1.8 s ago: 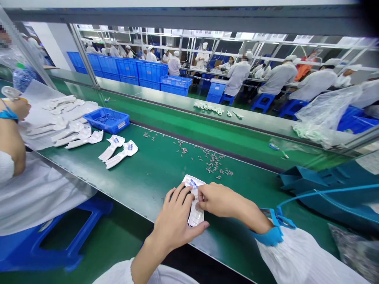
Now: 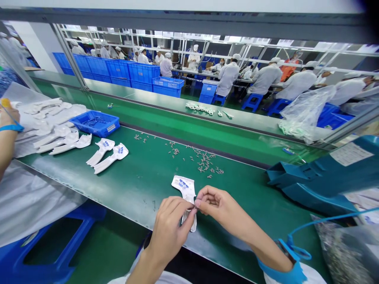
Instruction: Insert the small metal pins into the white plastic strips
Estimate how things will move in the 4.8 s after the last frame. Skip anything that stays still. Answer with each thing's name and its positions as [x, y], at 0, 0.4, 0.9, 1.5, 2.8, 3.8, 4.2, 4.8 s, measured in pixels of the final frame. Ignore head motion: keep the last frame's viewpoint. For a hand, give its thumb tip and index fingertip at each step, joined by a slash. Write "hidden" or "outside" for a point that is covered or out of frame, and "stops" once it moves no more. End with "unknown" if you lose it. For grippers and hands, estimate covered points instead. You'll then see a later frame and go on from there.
white plastic strip with blue print: [188, 199] [188, 202] [188, 201] [187, 202] [280, 149] stops
white plastic strip with blue print: [113, 158] [113, 158] [113, 158] [113, 158] [113, 158] [174, 184] [203, 201] [214, 212]
white plastic strip with blue print: [101, 151] [101, 151] [101, 151] [101, 151] [101, 151] [151, 168] [165, 179] [165, 179]
left hand: [192, 209]/[195, 212] [195, 216]/[192, 198] [195, 219]/[191, 199] [195, 218]/[192, 198] [183, 207]/[183, 192] [170, 181]/[165, 174] [200, 219]/[205, 212] [208, 205]/[209, 208]
right hand: [194, 203]/[198, 204] [196, 204]/[196, 209] [194, 205]/[194, 211] [195, 205]/[195, 208] [222, 144]/[221, 145] [228, 172]/[223, 168] [233, 168]/[229, 171] [211, 202]/[209, 204]

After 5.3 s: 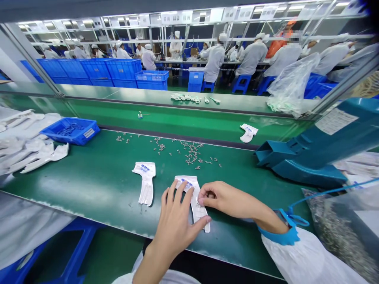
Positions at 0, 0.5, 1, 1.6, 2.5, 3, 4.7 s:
white plastic strip with blue print: [196, 200] [195, 201] [195, 200] [195, 198] [196, 204] [195, 201] [263, 125]
left hand: [207, 219]/[195, 190] [207, 215]/[195, 190] [207, 215]/[196, 190] [203, 212]/[194, 188] [192, 201]/[194, 200] [205, 213]/[198, 194] [180, 202]/[185, 191]
right hand: [199, 202]/[201, 207] [197, 204]/[200, 209] [198, 201]/[202, 204] [222, 167]/[220, 163] [194, 198]/[196, 201] [200, 200]/[204, 206] [217, 138]/[214, 139]

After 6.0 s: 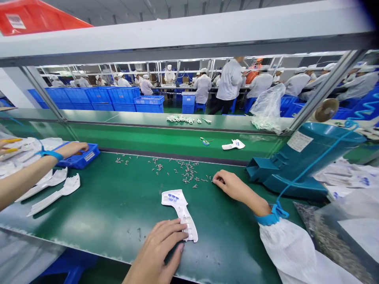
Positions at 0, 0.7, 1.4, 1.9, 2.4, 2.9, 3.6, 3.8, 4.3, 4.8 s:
left hand: [181, 247]/[191, 238] [189, 216]/[194, 216] [185, 217]/[186, 212] [195, 236]/[179, 199] [196, 238]/[181, 202] [196, 238]/[181, 204] [192, 234]/[182, 205] [189, 230]/[187, 211] [184, 224]/[186, 221] [195, 231]/[184, 205]
right hand: [215, 180]/[214, 182] [191, 213]/[193, 215] [185, 209]/[189, 214] [189, 217]/[193, 222] [188, 213]/[190, 220] [187, 200]/[189, 203] [213, 183]/[213, 182] [196, 202]/[193, 192] [185, 217]/[183, 207] [189, 214]/[183, 215]

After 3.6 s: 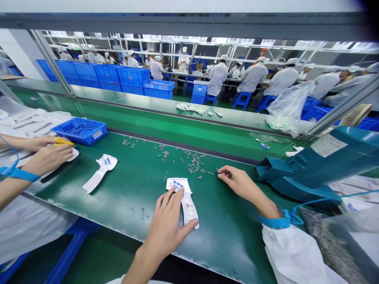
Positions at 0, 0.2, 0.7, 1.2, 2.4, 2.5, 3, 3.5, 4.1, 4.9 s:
white plastic strip with blue print: [186, 200] [186, 200] [185, 197] [185, 202] [175, 203] [179, 193] [242, 137] stops
white plastic strip with blue print: [100, 172] [100, 172] [100, 172] [100, 172] [100, 172] [100, 172] [100, 172] [136, 183] [192, 193] [192, 194]
left hand: [193, 220]/[186, 191] [191, 216]/[191, 198] [187, 210]/[189, 207] [196, 218]/[188, 192] [195, 218]/[190, 193] [189, 213]/[185, 190] [142, 193]/[140, 181] [140, 200]/[135, 192] [189, 208]/[191, 210] [196, 214]/[196, 196]
right hand: [219, 175]/[218, 174] [201, 191]/[199, 181] [189, 203]/[187, 194] [193, 201]/[187, 201] [183, 207]/[189, 208] [186, 193]/[189, 194] [220, 166]/[215, 163] [219, 168]/[216, 166] [189, 202]/[190, 206] [193, 199]/[196, 204]

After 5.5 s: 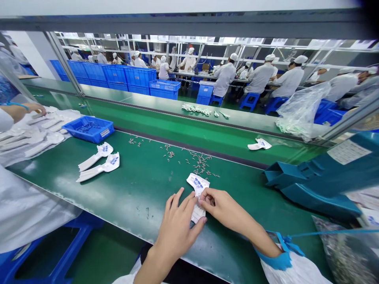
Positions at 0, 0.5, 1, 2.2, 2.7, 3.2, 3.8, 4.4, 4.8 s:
white plastic strip with blue print: [198, 196] [197, 197] [196, 197] [197, 203] stops
left hand: [202, 219]/[201, 199] [200, 217]/[197, 202] [200, 218]/[199, 210] [212, 178]/[211, 177] [216, 180]/[213, 172] [207, 180]/[211, 176] [200, 178]/[203, 180] [205, 183]/[207, 184] [200, 192]/[201, 188]
right hand: [200, 201]/[203, 207] [209, 182]/[209, 183] [209, 184]/[204, 178] [217, 179]/[214, 177] [222, 171]/[218, 169] outside [220, 174]/[219, 176] [208, 180]/[209, 182] [205, 186]/[203, 188]

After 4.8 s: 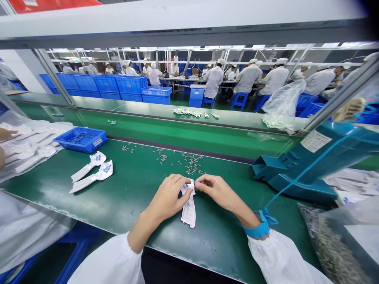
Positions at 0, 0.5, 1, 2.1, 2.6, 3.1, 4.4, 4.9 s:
white plastic strip with blue print: [189, 203] [187, 199] [184, 197] [203, 142] stops
white plastic strip with blue print: [89, 166] [89, 166] [89, 166] [89, 166] [96, 161] [138, 186] [145, 183] [145, 183]
white plastic strip with blue print: [94, 177] [94, 177] [94, 177] [94, 177] [104, 174] [167, 197] [184, 211] [184, 211]
left hand: [191, 191]/[192, 187] [190, 219]/[190, 196] [188, 218]/[188, 195] [168, 201]/[172, 186] [108, 172]/[100, 167] [173, 201]/[163, 184] [204, 172]/[205, 173] [205, 170]/[207, 170]
right hand: [195, 185]/[194, 188] [192, 202]/[194, 208] [189, 200]/[192, 196] [204, 153]/[204, 152] [201, 177]/[196, 172] [208, 176]/[204, 173] [205, 172]/[206, 171] [206, 171]/[207, 167]

